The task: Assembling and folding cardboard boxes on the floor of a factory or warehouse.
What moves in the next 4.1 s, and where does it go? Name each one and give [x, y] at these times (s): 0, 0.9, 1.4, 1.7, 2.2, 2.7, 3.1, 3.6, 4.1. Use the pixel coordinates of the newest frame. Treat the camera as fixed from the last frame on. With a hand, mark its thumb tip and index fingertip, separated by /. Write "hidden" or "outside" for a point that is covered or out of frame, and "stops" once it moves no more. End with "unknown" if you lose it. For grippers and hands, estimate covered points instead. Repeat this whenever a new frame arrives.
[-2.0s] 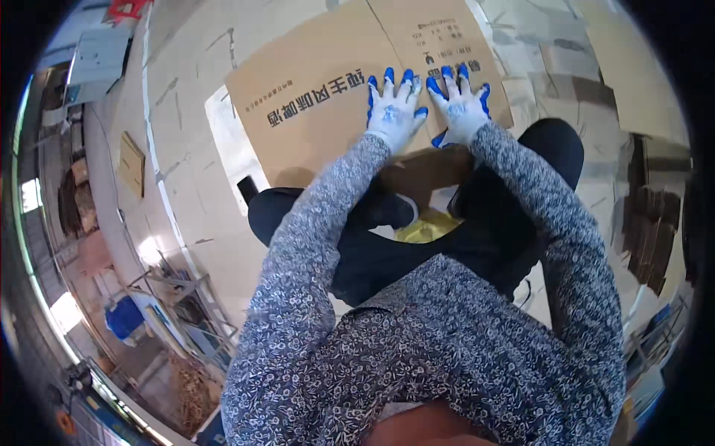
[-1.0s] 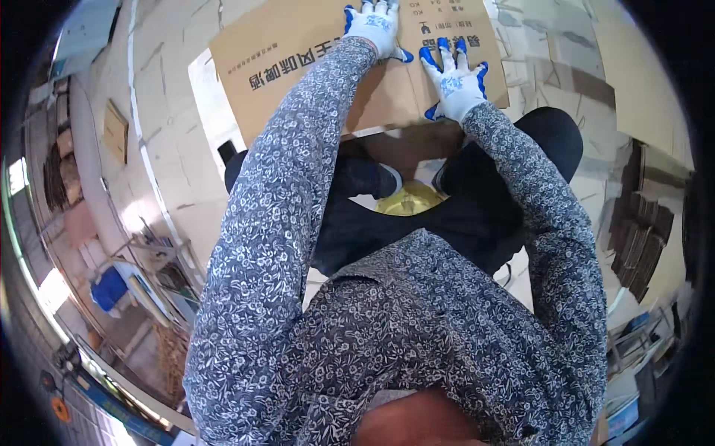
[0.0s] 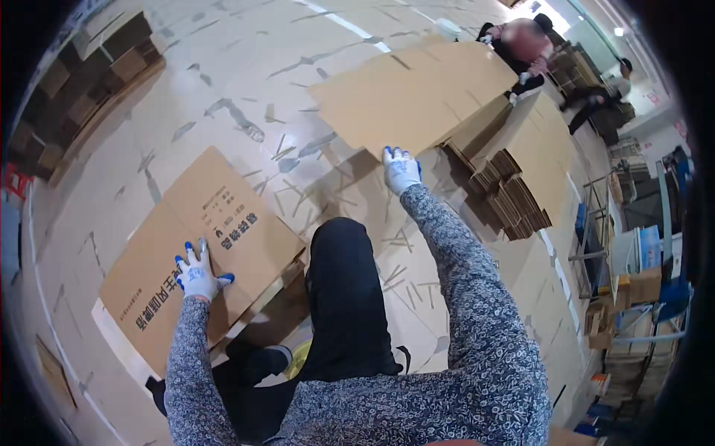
printed brown cardboard box blank: [411, 98] [389, 131] [371, 113] [239, 177] [211, 253] [211, 239] [230, 228] [232, 219] [235, 217]
left hand: [227, 283]/[198, 239] [228, 284]/[199, 242] [209, 259]/[186, 237] [130, 286]/[137, 270] [152, 306]/[132, 318] [145, 304]/[148, 315] [151, 303]/[152, 311] [190, 279]/[164, 270] [220, 274]/[191, 261]
right hand: [385, 167]/[388, 146] [429, 156]/[428, 160] [422, 120]/[407, 118] [285, 233]/[279, 226] [267, 270]/[265, 282] [255, 280]/[259, 297] [260, 287]/[262, 302] [245, 287]/[250, 308] [337, 166]/[358, 147]

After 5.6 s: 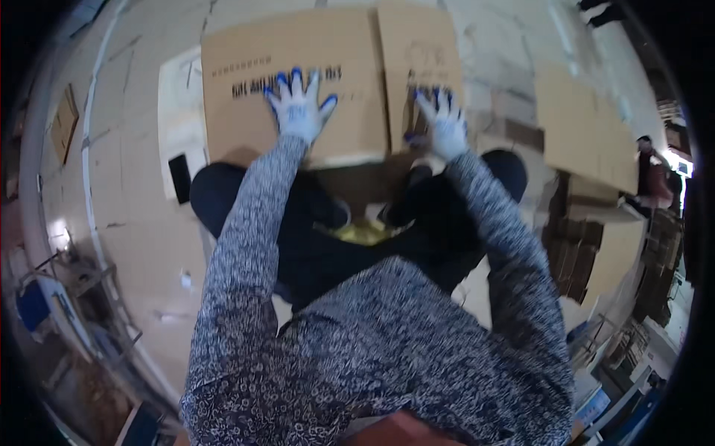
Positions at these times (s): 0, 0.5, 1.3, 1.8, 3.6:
right hand: [411, 131]/[419, 88] [408, 141]/[404, 99] [449, 69]/[450, 71] [451, 60]/[443, 63] [442, 73]/[464, 63]

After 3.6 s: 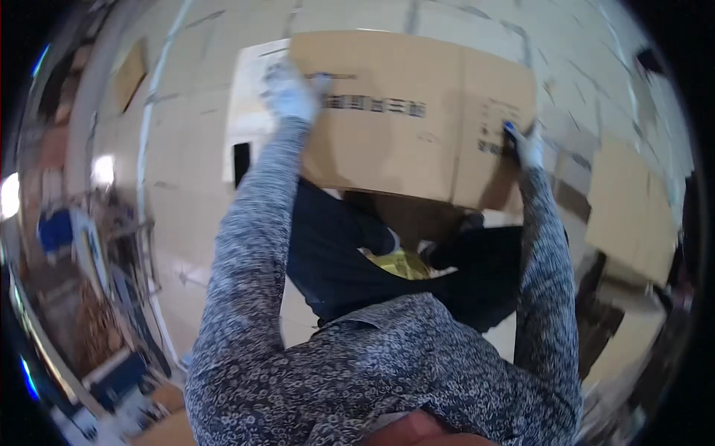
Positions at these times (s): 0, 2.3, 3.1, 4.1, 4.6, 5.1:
printed brown cardboard box blank: [411, 117] [395, 115] [418, 113] [402, 128] [396, 140] [375, 117]
left hand: [333, 82]/[299, 70] [411, 134]/[416, 101] [438, 141]/[445, 107] [452, 120]/[456, 86] [451, 119]/[454, 86] [404, 203]/[413, 169]
right hand: [505, 126]/[528, 118] [429, 150]/[466, 121] [480, 153]/[518, 151] [444, 186]/[456, 143] [449, 184]/[458, 137] [414, 172]/[418, 135]

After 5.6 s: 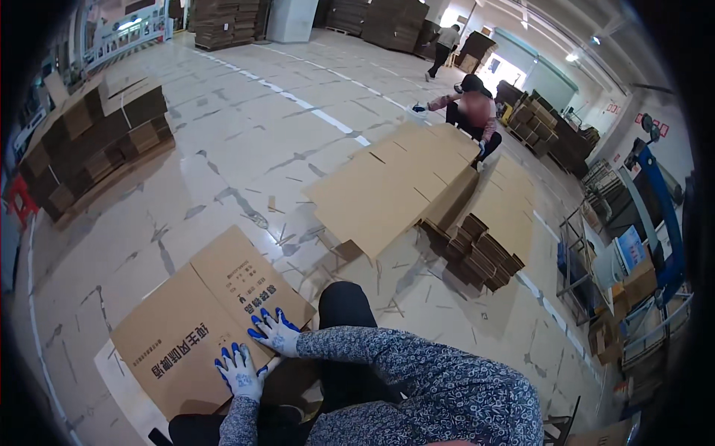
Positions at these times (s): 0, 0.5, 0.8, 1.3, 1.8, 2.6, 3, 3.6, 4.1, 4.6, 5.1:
printed brown cardboard box blank: [207, 323] [212, 330] [228, 350] [213, 332] [206, 333] [205, 322] [205, 322] [205, 322] [205, 322] [205, 322] hidden
printed brown cardboard box blank: [391, 184] [391, 184] [391, 184] [391, 184] [391, 184] [387, 188] [392, 173] [401, 201] [352, 184] [228, 293] [221, 302]
left hand: [264, 372]/[241, 346] [262, 370]/[241, 348] [260, 366]/[241, 343] [258, 355]/[234, 332] [235, 327]/[217, 306] [238, 326]/[220, 301] [237, 323]/[216, 300] [245, 317]/[226, 295] [216, 309]/[194, 299] [141, 340]/[133, 348] [155, 350]/[153, 365]
right hand: [271, 348]/[247, 328] [269, 350]/[253, 335] [273, 353]/[247, 329] [278, 363]/[254, 333] [263, 353]/[246, 338] [364, 259]/[363, 238] [389, 218]/[398, 184] [435, 230]/[433, 239] [408, 198]/[397, 197] [268, 326]/[264, 339] [265, 333]/[269, 350]

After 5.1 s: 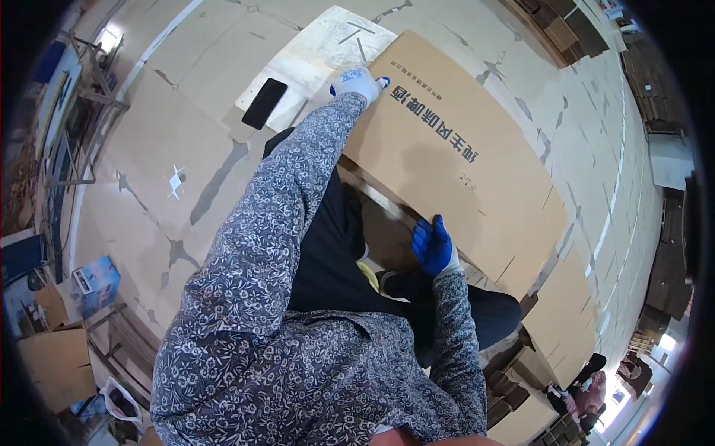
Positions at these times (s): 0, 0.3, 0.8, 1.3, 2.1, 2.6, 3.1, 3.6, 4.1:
printed brown cardboard box blank: [464, 162] [462, 167] [456, 185] [432, 185] [424, 162] [434, 158] [417, 169] [435, 161] [443, 154]
left hand: [387, 83]/[362, 79] [384, 76]/[356, 77] [438, 150]/[450, 118] [432, 163]/[446, 129] unknown
right hand: [439, 217]/[418, 221] [435, 212]/[412, 217] [418, 204]/[395, 209] [517, 282]/[521, 284] [504, 229]/[528, 222] [512, 219]/[515, 217] [511, 216]/[517, 218] [456, 221]/[489, 191] [450, 225]/[482, 195]

